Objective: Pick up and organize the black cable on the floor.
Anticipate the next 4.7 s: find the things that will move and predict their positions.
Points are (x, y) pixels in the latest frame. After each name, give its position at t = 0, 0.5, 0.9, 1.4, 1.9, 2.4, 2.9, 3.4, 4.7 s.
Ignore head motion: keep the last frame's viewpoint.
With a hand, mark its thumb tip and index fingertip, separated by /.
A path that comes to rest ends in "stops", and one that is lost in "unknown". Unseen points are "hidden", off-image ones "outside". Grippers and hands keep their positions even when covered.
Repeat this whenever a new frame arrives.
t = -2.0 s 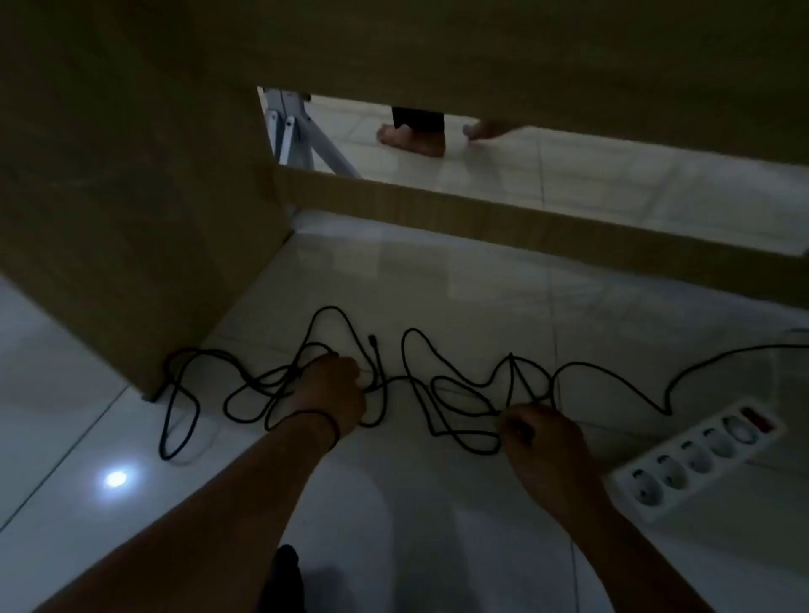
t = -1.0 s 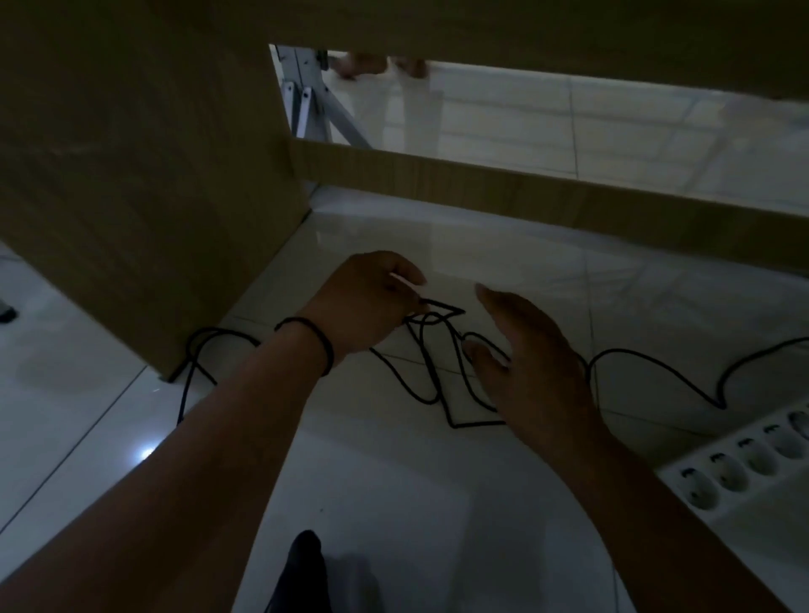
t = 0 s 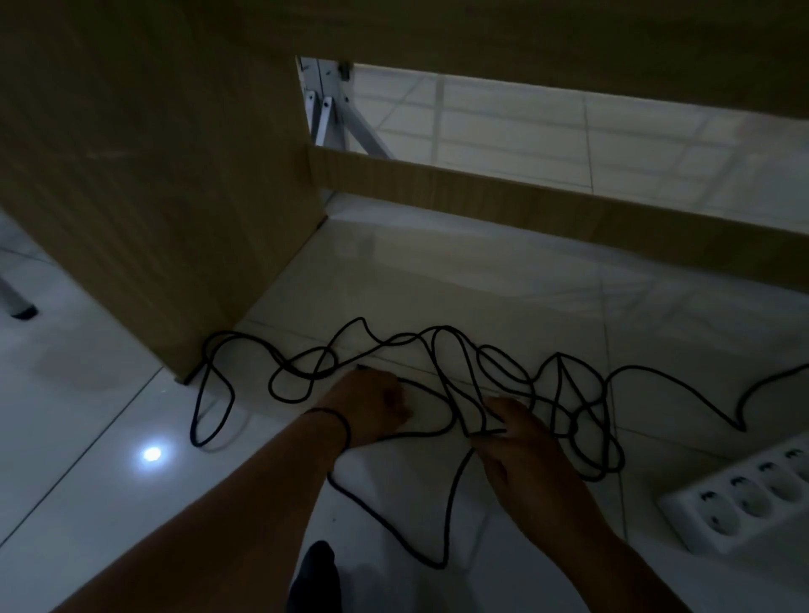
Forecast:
long black cable: (449, 389) (437, 383) (457, 356) hidden hidden outside (659, 422) (642, 417) (731, 451)
left hand: (407, 411)/(397, 400) (375, 374)/(362, 376) (446, 174)/(452, 169) unknown
right hand: (477, 449)/(471, 454) (491, 438)/(491, 454) (460, 296)/(415, 299) unknown

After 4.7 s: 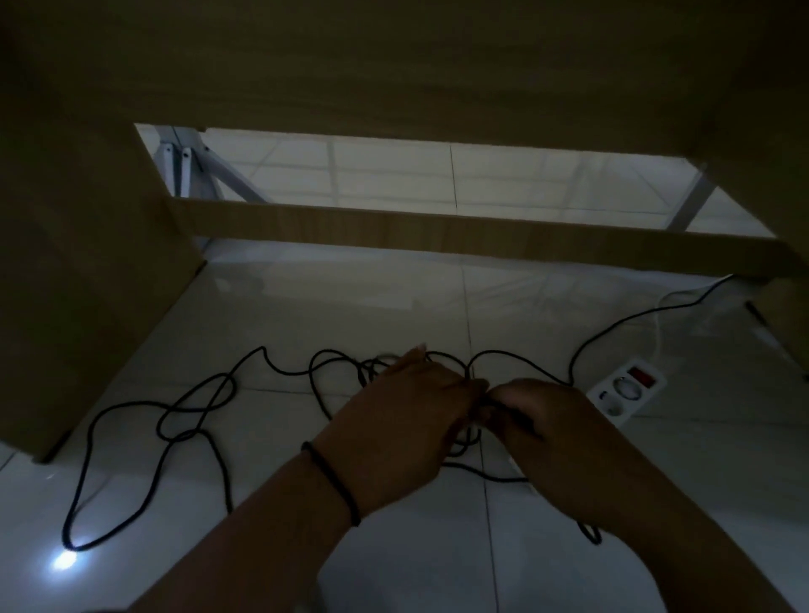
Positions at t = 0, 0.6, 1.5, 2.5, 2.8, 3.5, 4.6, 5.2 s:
long black cable: (487, 404) (429, 399) (434, 395) (431, 398) (427, 399) (403, 398) (391, 403) (433, 414)
left hand: (452, 413)/(475, 393) (396, 338)/(417, 350) (433, 343)/(457, 345) (426, 317)/(439, 322) (397, 311)/(413, 335) (330, 274)/(359, 302) (395, 307)/(403, 340) (451, 377)/(453, 409)
right hand: (478, 403)/(478, 438) (542, 349)/(524, 363) (453, 395)/(433, 352) (444, 394)/(431, 401) (398, 420)/(405, 426) (418, 422)/(438, 454) (466, 423)/(470, 437) (444, 435)/(460, 429)

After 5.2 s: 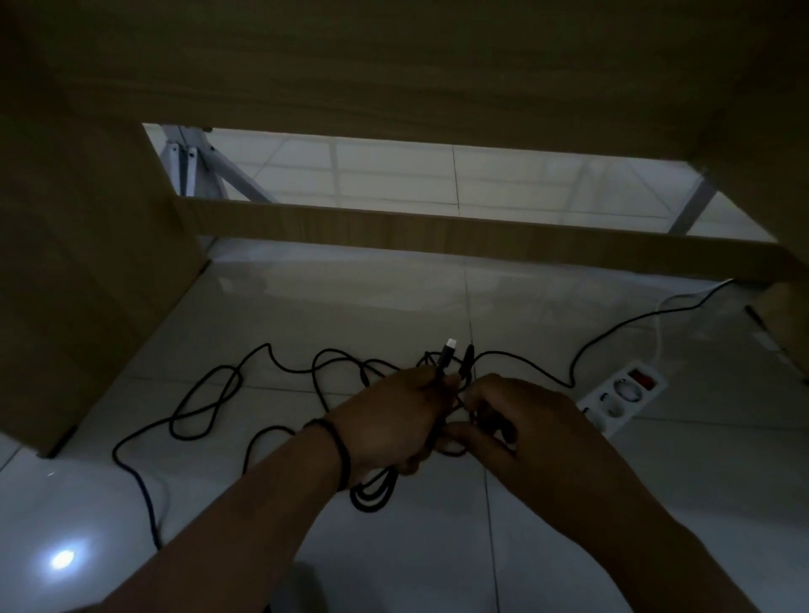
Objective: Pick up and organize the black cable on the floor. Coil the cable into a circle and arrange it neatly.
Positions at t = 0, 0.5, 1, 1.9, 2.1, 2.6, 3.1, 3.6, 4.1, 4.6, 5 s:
long black cable: (436, 411) (385, 363) (424, 382) (439, 394) (429, 393) (502, 386) (488, 391) (459, 409) (458, 401) (460, 394) (503, 365)
left hand: (454, 375)/(456, 406) (409, 323)/(413, 358) (431, 321)/(415, 362) (441, 338)/(467, 365) (420, 327)/(433, 363) (504, 405)/(522, 400) (468, 394)/(455, 410) (466, 410)/(459, 413) (467, 400)/(469, 401) (460, 367)/(455, 377) (403, 318)/(406, 335)
right hand: (447, 431)/(463, 426) (546, 353)/(543, 353) (514, 355)/(509, 349) (453, 402)/(437, 399) (445, 399)/(455, 430) (484, 359)/(462, 370) (511, 347)/(482, 372) (484, 421)/(459, 408) (481, 435)/(474, 436) (477, 424)/(471, 432) (501, 373)/(495, 392)

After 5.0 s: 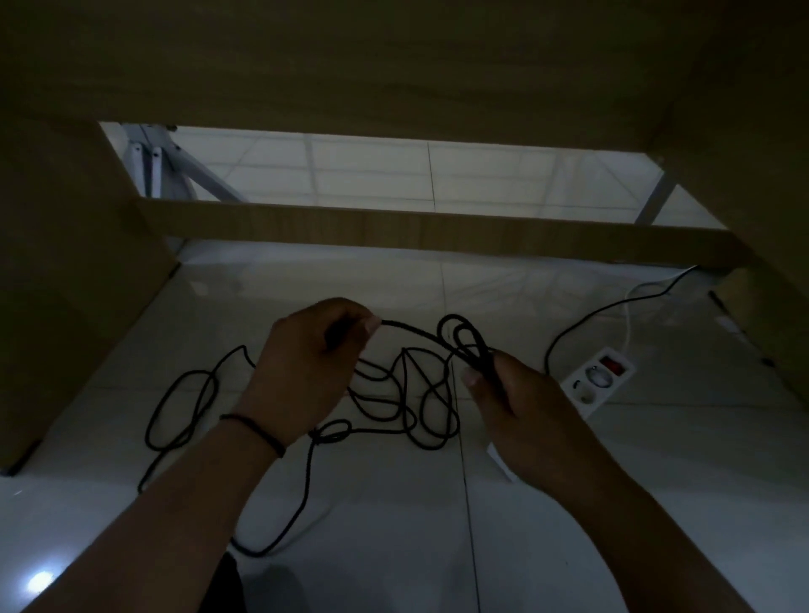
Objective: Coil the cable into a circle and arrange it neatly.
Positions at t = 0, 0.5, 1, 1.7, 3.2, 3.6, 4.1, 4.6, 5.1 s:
long black cable: (470, 356) (468, 391) (471, 370) (500, 372) (537, 399) (543, 390) (529, 395) (487, 375) (449, 373)
left hand: (370, 314)/(374, 330) (427, 351)/(440, 348) (442, 374)/(471, 363) (465, 393)/(480, 410) (427, 394)/(442, 396) (409, 368)/(427, 365) (466, 405)/(480, 406) (458, 395)/(471, 399) (436, 367)/(449, 390)
right hand: (469, 364)/(465, 384) (463, 354)/(447, 386) (450, 352)/(432, 354) (504, 329)/(482, 345) (569, 321)/(548, 338) (569, 321)/(547, 339) (540, 325)/(520, 349) (476, 351)/(472, 381) (450, 372)/(450, 396)

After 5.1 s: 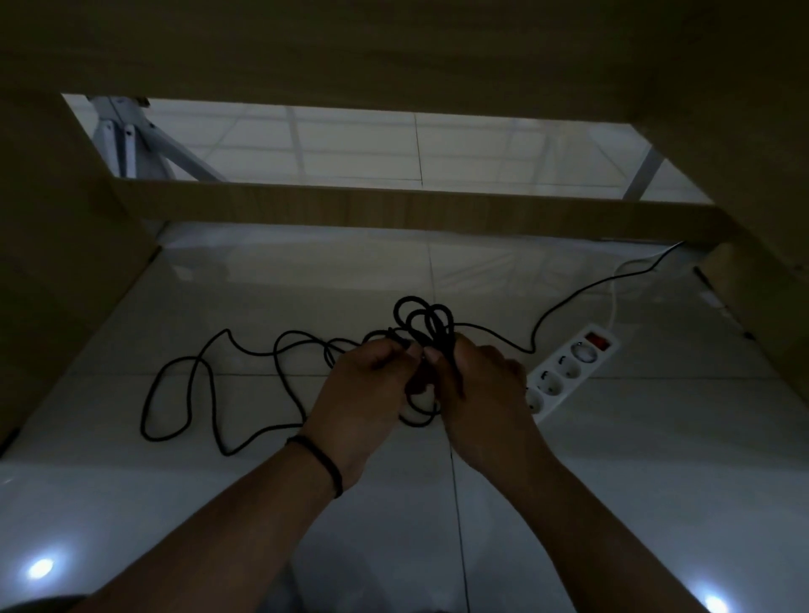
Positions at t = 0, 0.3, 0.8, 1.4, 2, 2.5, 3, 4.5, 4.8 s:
long black cable: (432, 348) (425, 358) (413, 361) (448, 335) (468, 336) (507, 319) (473, 347) (486, 374) (473, 369)
left hand: (419, 342)/(432, 365) (428, 319)/(439, 325) (409, 329)/(423, 345) (385, 312)/(390, 309) (378, 304)/(383, 313) (393, 321)/(405, 322) (409, 328)/(423, 334) (524, 413)/(502, 349) (461, 402)/(467, 379)
right hand: (433, 346)/(434, 371) (412, 364)/(398, 352) (422, 414)/(413, 394) (431, 335)/(437, 371) (455, 342)/(461, 369) (491, 309)/(485, 339) (442, 326)/(429, 355) (500, 294)/(502, 350) (496, 306)/(478, 339)

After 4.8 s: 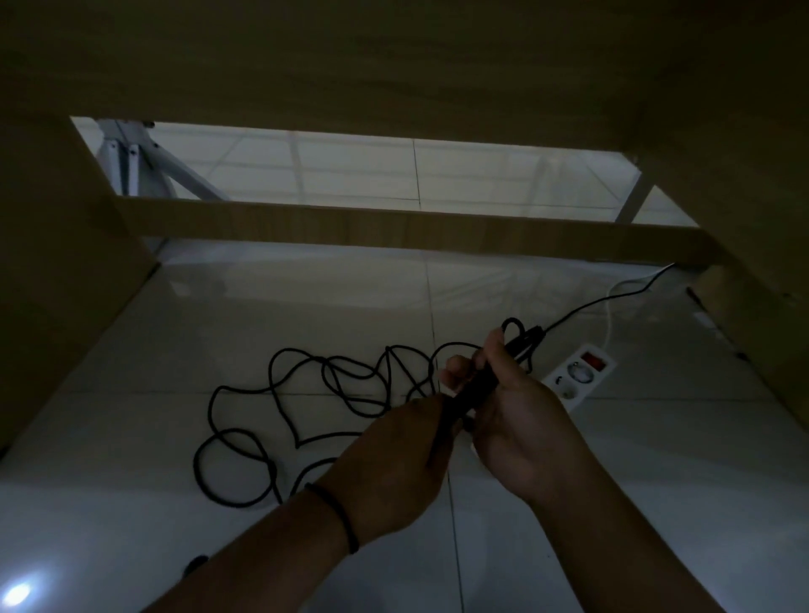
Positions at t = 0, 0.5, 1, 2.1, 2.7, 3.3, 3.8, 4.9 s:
long black cable: (470, 392) (416, 385) (416, 396) (472, 358) (479, 369) (471, 366) (521, 359) (481, 374)
left hand: (458, 425)/(465, 401) (392, 422)/(395, 406) (419, 399)/(418, 378) (359, 337)/(368, 340) (423, 366)/(433, 368) (424, 393)/(460, 389) (443, 392)/(458, 410) (436, 407)/(462, 330)
right hand: (493, 329)/(475, 362) (424, 438)/(444, 316) (434, 430)/(424, 414) (469, 362)/(464, 367) (454, 349)/(443, 364) (430, 356)/(431, 384) (500, 321)/(494, 357) (459, 370)/(447, 384)

